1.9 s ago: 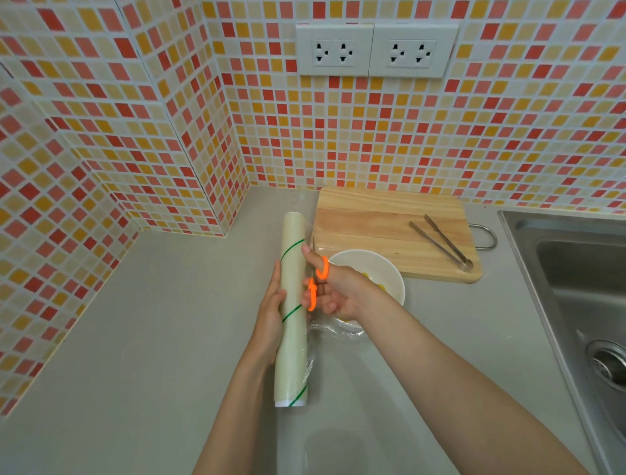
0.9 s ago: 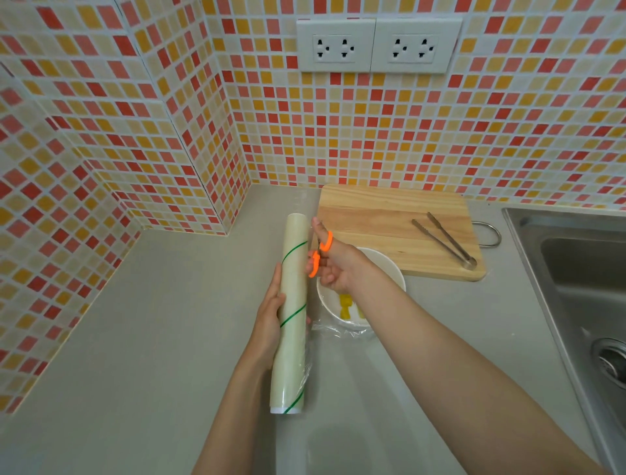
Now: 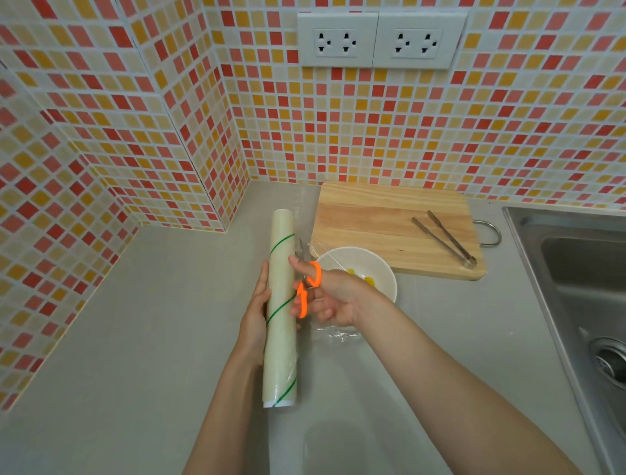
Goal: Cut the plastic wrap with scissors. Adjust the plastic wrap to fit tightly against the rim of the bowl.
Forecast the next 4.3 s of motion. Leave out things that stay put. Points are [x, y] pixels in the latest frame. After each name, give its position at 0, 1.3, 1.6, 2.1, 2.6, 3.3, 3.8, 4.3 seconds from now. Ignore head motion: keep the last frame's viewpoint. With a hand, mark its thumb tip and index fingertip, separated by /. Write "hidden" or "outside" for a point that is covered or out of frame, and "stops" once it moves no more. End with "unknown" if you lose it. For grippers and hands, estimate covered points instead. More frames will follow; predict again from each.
roll of plastic wrap: [281, 307] [268, 313] [266, 315] [269, 314] [265, 308] [270, 312] [263, 315] [263, 315]
orange-handled scissors: [306, 280] [310, 241] [309, 236] [382, 252] [460, 320] [453, 322] [462, 324] [473, 326]
clear sheet of plastic wrap: [346, 286] [346, 286] [346, 286] [346, 286] [346, 286] [346, 286] [358, 294] [361, 293]
left hand: [277, 286]/[276, 257] [268, 296]/[266, 263] [262, 299]/[262, 265] [263, 293]/[260, 260] [270, 299]/[260, 267] [277, 304]/[264, 270] [363, 333]/[322, 301] [315, 285]/[287, 272]
right hand: [285, 262]/[296, 291] [302, 211]/[301, 241] [304, 205]/[305, 235] [375, 242]/[374, 233] [461, 335]/[463, 327] [460, 339]/[461, 335] [367, 219]/[349, 222] [401, 244]/[376, 252]

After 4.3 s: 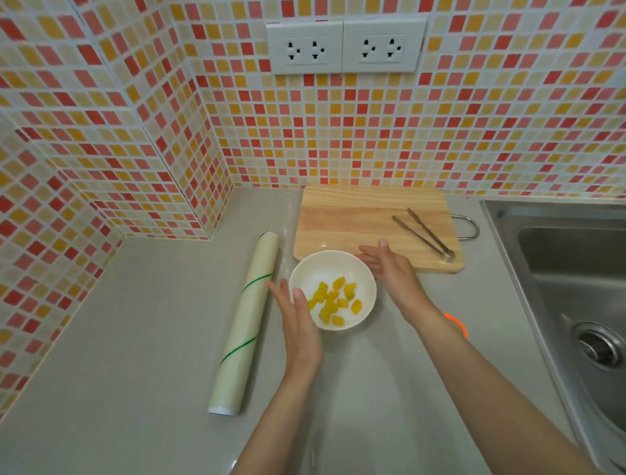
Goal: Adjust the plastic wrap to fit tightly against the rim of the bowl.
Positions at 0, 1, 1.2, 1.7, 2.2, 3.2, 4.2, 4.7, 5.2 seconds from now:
white bowl of yellow fruit pieces: [333, 290] [341, 297] [342, 302] [345, 306] [348, 310] [358, 310] [362, 300] [367, 302] [368, 302]
clear sheet of plastic wrap: [332, 290] [340, 297] [341, 302] [346, 307] [349, 310] [358, 310] [362, 300] [368, 302] [369, 302]
left hand: [295, 286]/[269, 276] [282, 266]/[315, 262] [287, 281]/[311, 270] [311, 255]/[324, 243] [296, 272]/[322, 265] [313, 272]/[340, 270] [314, 274]/[336, 265] [313, 282]/[337, 274] [319, 269]/[347, 259]
right hand: [378, 242]/[357, 251] [401, 255]/[361, 253] [426, 262]/[395, 254] [394, 277]/[379, 258] [403, 260]/[365, 256] [415, 279]/[386, 270] [413, 279]/[393, 261] [421, 276]/[398, 262] [406, 268]/[386, 262]

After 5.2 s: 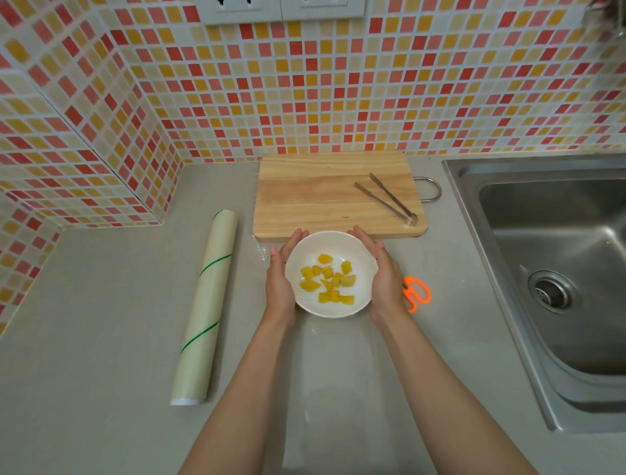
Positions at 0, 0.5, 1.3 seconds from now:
left hand: [278, 245]/[308, 232] [278, 247]/[307, 234] [282, 245]/[289, 228]

